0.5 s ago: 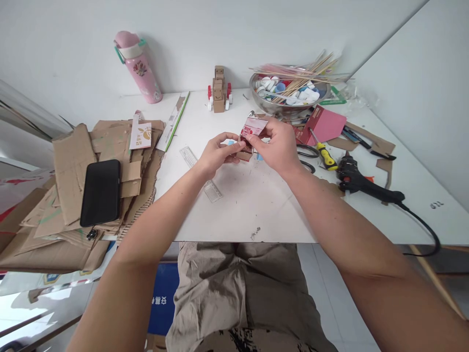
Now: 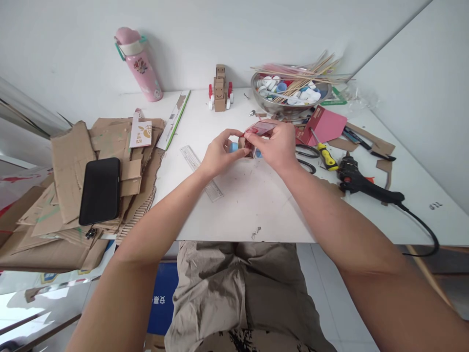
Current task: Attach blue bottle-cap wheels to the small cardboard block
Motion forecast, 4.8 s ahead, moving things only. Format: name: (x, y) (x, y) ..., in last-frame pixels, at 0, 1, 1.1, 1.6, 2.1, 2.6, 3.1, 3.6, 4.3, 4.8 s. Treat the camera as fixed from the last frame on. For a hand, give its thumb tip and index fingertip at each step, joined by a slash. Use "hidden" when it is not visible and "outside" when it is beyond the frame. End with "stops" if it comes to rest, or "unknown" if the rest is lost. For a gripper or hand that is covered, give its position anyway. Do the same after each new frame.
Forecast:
folded cardboard strip with red printed side: (256, 132) (254, 136) (254, 136) (252, 138) (249, 140) (248, 139) (246, 140) (253, 145) (250, 146) (261, 150)
small cardboard block with blue bottle-cap wheels: (243, 146) (251, 155) stops
left hand: (246, 153)/(241, 140) (248, 136)/(239, 138) (247, 136)/(239, 138) (246, 137)/(239, 139) (244, 138)/(240, 142) (243, 137)/(238, 141) (240, 137)/(236, 141) (245, 139)/(234, 143) (252, 133)/(236, 149) (270, 143)/(252, 148)
right hand: (241, 135)/(244, 138) (235, 136)/(245, 129) (237, 137)/(247, 129) (242, 139)/(248, 135) (244, 141)/(248, 143) (243, 140)/(252, 140) (243, 140)/(252, 138) (247, 138)/(255, 140) (244, 140)/(249, 139) (256, 137)/(249, 142)

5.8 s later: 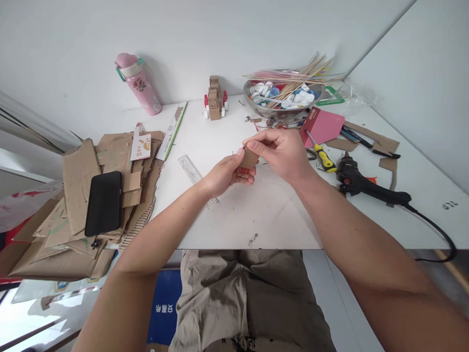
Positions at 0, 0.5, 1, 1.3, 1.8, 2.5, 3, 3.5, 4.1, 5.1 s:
folded cardboard strip with red printed side: (249, 159) (255, 156) (240, 137) (240, 136) (248, 160) (231, 174) (235, 149) (237, 150) (250, 140) (250, 149)
small cardboard block with blue bottle-cap wheels: (241, 164) (241, 164) (241, 164) (241, 164) (241, 164) (241, 164) (241, 164) (241, 164) (236, 163) (237, 152)
left hand: (252, 136)/(253, 166) (243, 131)/(248, 151) (242, 137)/(228, 138) (239, 139)/(229, 137) (241, 153)/(248, 160) (235, 164)/(234, 159) (238, 143)/(219, 143) (243, 151)/(222, 150) (231, 176)/(231, 155) (243, 148)/(240, 149)
right hand: (236, 142)/(241, 147) (249, 139)/(239, 148) (243, 141)/(250, 151) (253, 132)/(255, 151) (240, 172)/(230, 159) (237, 175)/(234, 174) (232, 174)/(231, 142) (229, 161)/(233, 145) (247, 149)/(245, 129) (246, 156)/(235, 136)

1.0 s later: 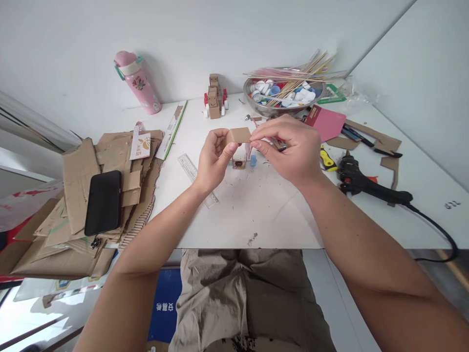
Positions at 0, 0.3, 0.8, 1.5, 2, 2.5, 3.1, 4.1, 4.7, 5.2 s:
folded cardboard strip with red printed side: (240, 136) (240, 135) (248, 160) (231, 173) (234, 148) (237, 150) (250, 139) (250, 148) (250, 150) (251, 152)
small cardboard block with blue bottle-cap wheels: (240, 161) (240, 161) (240, 161) (240, 161) (240, 161) (240, 161) (236, 163) (236, 152) stops
left hand: (242, 136)/(228, 137) (238, 138)/(229, 136) (241, 152)/(248, 159) (235, 164)/(234, 159) (238, 142)/(219, 143) (243, 150)/(222, 149) (231, 175)/(231, 154) (243, 147)/(240, 148) (243, 151)/(238, 149) (245, 151)/(238, 145)
right hand: (243, 140)/(249, 150) (252, 131)/(255, 150) (240, 171)/(229, 159) (237, 174)/(234, 174) (232, 174)/(231, 141) (228, 161)/(233, 144) (246, 148)/(245, 128) (246, 155)/(235, 136) (244, 157)/(234, 140) (242, 159)/(232, 142)

